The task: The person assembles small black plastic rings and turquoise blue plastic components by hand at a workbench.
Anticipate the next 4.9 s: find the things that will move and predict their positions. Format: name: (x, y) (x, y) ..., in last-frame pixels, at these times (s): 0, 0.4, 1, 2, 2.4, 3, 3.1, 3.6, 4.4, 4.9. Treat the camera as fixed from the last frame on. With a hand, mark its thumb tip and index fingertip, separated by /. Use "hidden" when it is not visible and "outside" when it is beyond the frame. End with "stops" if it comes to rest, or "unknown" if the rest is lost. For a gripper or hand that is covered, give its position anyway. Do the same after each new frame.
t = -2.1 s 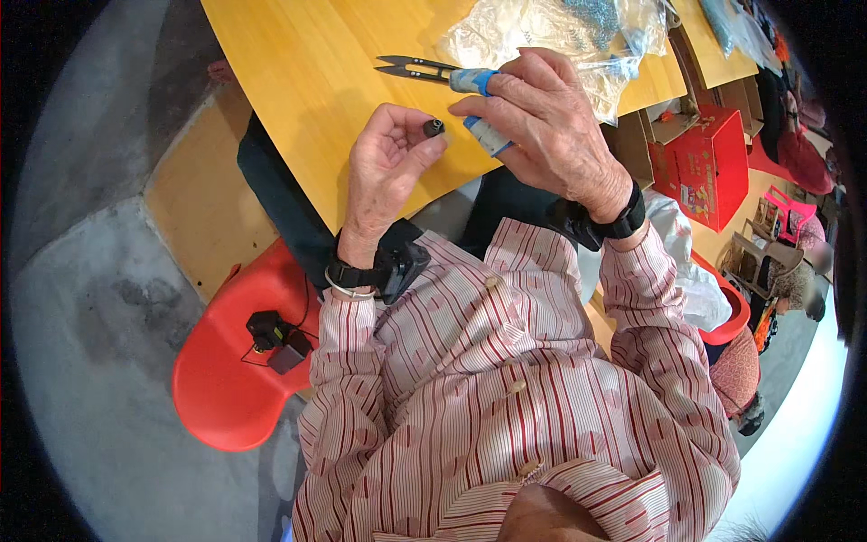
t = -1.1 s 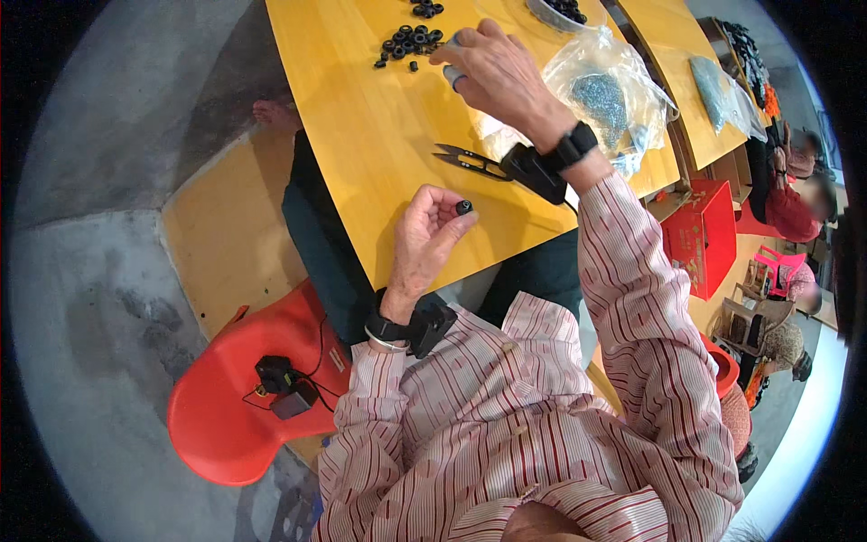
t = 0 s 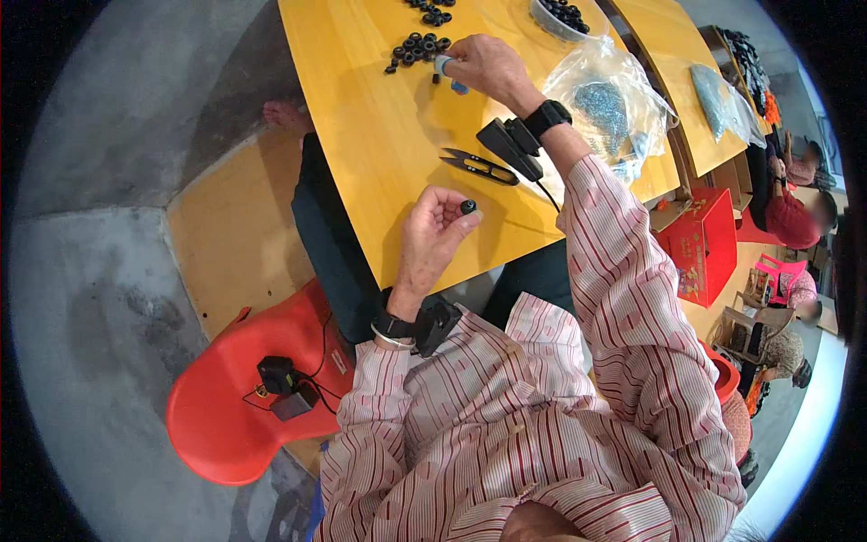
round black plastic shell: (467, 206) (467, 206) (469, 205) (441, 202) (448, 225) (513, 263) (520, 269) (541, 285) (543, 291) (533, 285)
small black plastic plunger: (436, 79) (436, 79) hidden hidden (498, 276) (561, 319) (569, 318) (581, 307) (574, 323) (569, 319)
left hand: (477, 217)/(464, 205) (478, 217)/(463, 205) (479, 215)/(465, 204) (453, 212)/(437, 198) (458, 238)/(442, 219) (518, 279)/(501, 251) (526, 283)/(509, 259) (546, 300)/(539, 278) (548, 302)/(541, 284) (541, 298)/(537, 276)
right hand: (446, 69)/(450, 68) (455, 75)/(432, 67) (453, 83)/(431, 79) (492, 220)/(475, 204) (512, 256)/(512, 246) (538, 283)/(558, 277) (551, 283)/(569, 274) (577, 284)/(572, 253) (583, 283)/(572, 274) (578, 282)/(568, 273)

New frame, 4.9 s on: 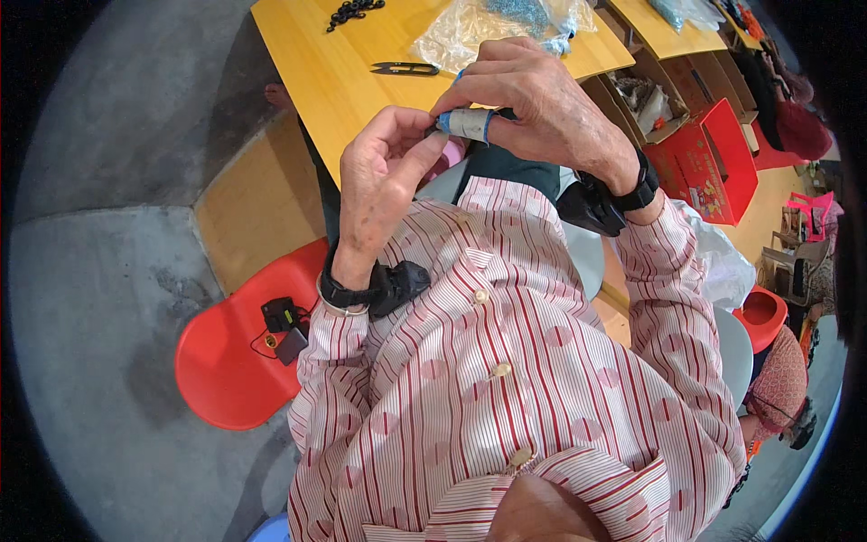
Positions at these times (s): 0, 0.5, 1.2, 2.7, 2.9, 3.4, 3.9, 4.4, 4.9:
round black plastic shell: (431, 131) (426, 126) (432, 128) (439, 123) (448, 121) (471, 137) (468, 135) (469, 155) (471, 158)
small black plastic plunger: (435, 119) (425, 114) (441, 119) (439, 115) (448, 113) (470, 127) (472, 119) (471, 145) (473, 147)
left hand: (441, 141)/(436, 125) (426, 128)/(428, 118) (440, 133)/(429, 124) (435, 126)/(441, 119) (441, 129)/(446, 120) (446, 130)/(462, 124) (463, 153)/(441, 90) (493, 202)/(470, 113) (496, 208)/(473, 126)
right hand: (482, 120)/(454, 105) (496, 135)/(429, 76) (465, 122)/(460, 99) (478, 138)/(422, 94) (482, 140)/(431, 94) (488, 145)/(441, 110) (473, 153)/(462, 98) (472, 187)/(459, 138) (473, 200)/(463, 165)

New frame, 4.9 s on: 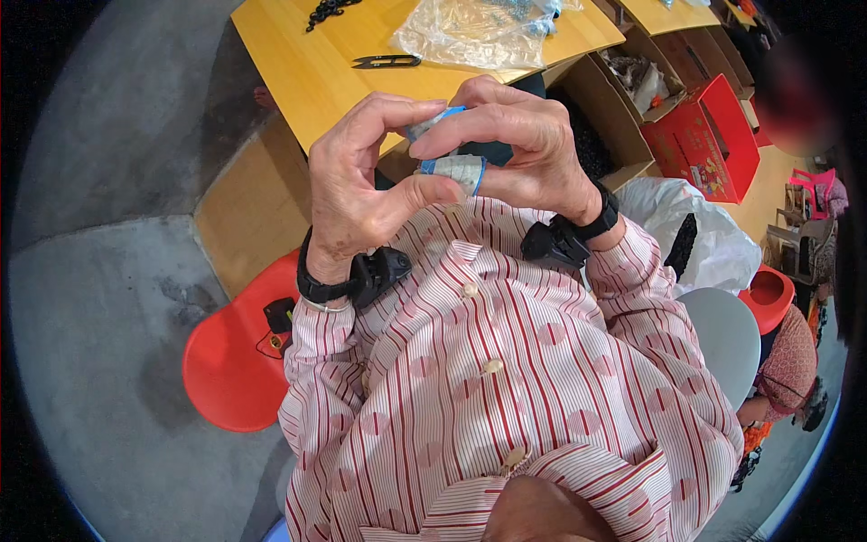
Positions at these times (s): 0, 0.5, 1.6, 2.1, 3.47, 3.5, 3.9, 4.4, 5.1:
left hand: (467, 197)/(437, 110) (472, 197)/(446, 115) (437, 156)/(439, 127) (436, 151)/(443, 136) (437, 152)/(448, 148) (437, 153)/(448, 148) (429, 155)/(447, 142) (426, 153)/(445, 140) (438, 154)/(448, 140)
right hand: (445, 190)/(428, 153) (445, 181)/(429, 127) (479, 145)/(434, 93) (475, 153)/(422, 102) (467, 150)/(445, 124) (467, 150)/(445, 125) (473, 150)/(451, 123) (474, 151)/(452, 128) (477, 142)/(450, 127)

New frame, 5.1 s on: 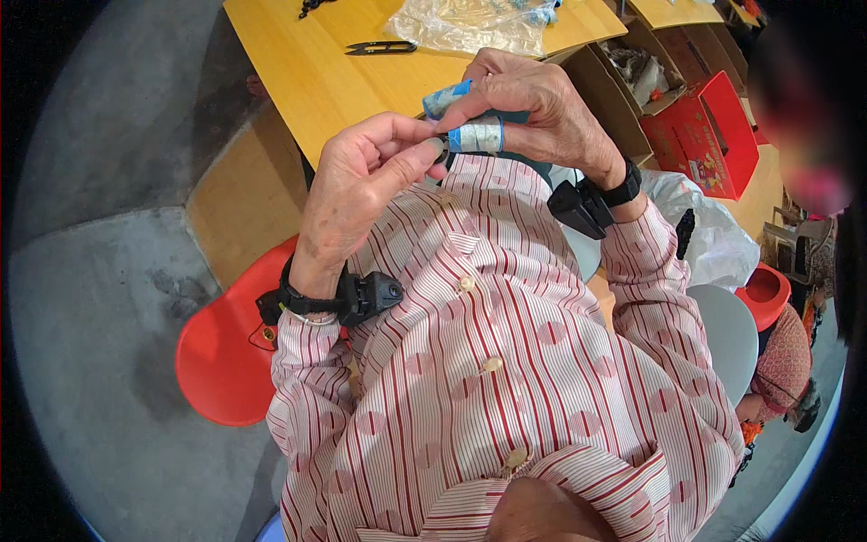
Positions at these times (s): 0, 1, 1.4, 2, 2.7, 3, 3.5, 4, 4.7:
round black plastic shell: (442, 149) (438, 148) (435, 146) (440, 123) (460, 119) (462, 117) (463, 116) (463, 140) (465, 148)
small black plastic plunger: (443, 138) (438, 137) (438, 133) (438, 105) (460, 104) (462, 105) (467, 107) hidden hidden
left hand: (431, 151)/(441, 135) (431, 148)/(438, 134) (424, 133)/(440, 134) (423, 103)/(444, 108) (445, 102)/(466, 110) (444, 101)/(465, 107) (462, 140)/(448, 110) (500, 209)/(483, 81) (498, 202)/(478, 112)
right hand: (473, 138)/(444, 122) (468, 135)/(444, 117) (478, 129)/(444, 110) (455, 130)/(412, 70) (471, 130)/(429, 73) (469, 130)/(430, 78) (462, 141)/(443, 93) (461, 170)/(447, 124) (464, 175)/(449, 138)

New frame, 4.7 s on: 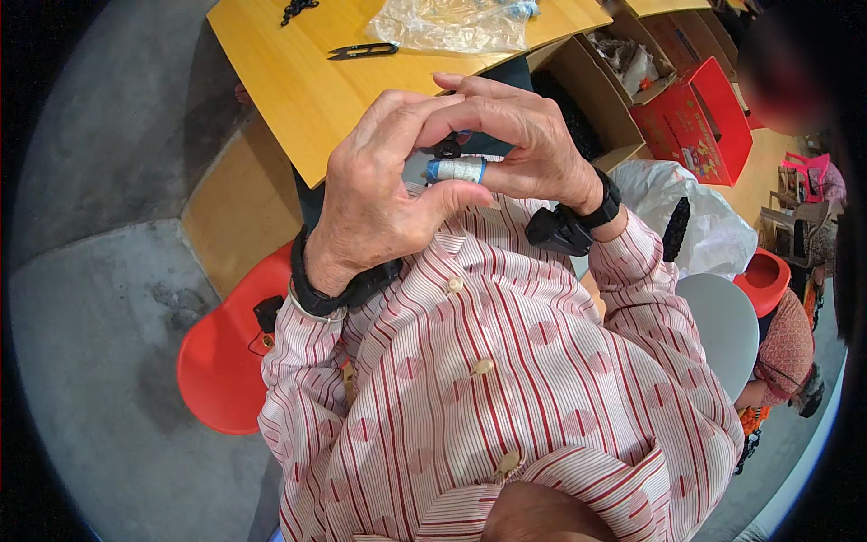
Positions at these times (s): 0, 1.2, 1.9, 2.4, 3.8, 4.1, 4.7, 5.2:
round black plastic shell: (447, 148) (436, 138) (534, 75) hidden hidden hidden hidden hidden
small black plastic plunger: hidden (438, 125) (537, 67) hidden hidden hidden hidden hidden
left hand: (484, 201)/(459, 110) (469, 205)/(429, 88) (436, 167)/(420, 87) (371, 159)/(373, 119) (408, 101)/(391, 50) (404, 97)/(407, 70) (396, 110)/(396, 88) (356, 99)/(356, 69)
right hand: (448, 175)/(430, 139) (433, 177)/(414, 110) (526, 86)/(521, 45) (622, 89)/(633, 59) (470, 67)/(412, 50) (471, 53)/(397, 51) (472, 71)/(403, 60) (404, 146)/(374, 79)

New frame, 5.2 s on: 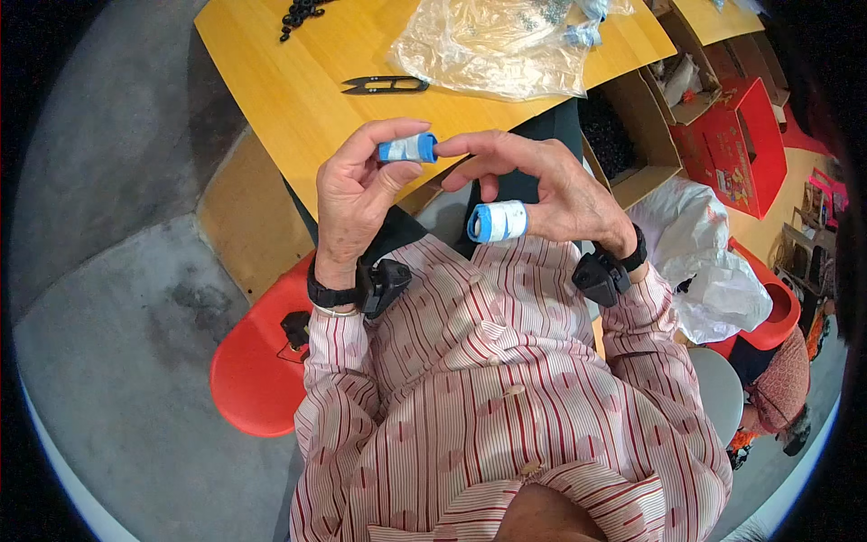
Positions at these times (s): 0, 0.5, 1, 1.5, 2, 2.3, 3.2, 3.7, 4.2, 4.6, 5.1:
round black plastic shell: hidden outside outside outside (330, 2) (296, 86) (350, 115) (372, 128) (340, 138) (337, 138) (344, 131)
left hand: (421, 164)/(418, 125) (457, 163)/(465, 136) (405, 103)/(408, 74) (341, 6)/outside (341, 11)/(331, 7) (313, 90)/(308, 88) (364, 128)/(362, 115) (381, 145)/(379, 128) (374, 156)/(370, 128) (362, 154)/(371, 126) (346, 136)/(369, 123)
right hand: (475, 233)/(442, 148) (465, 217)/(445, 184) (464, 183)/(436, 148) (472, 168)/(463, 140) (461, 136)/(452, 112) (365, 44)/(359, 16) (552, 28)/(549, 12) (514, 47)/(485, 29) (511, 37)/(493, 14) (468, 64)/(449, 26) (420, 116)/(393, 74)

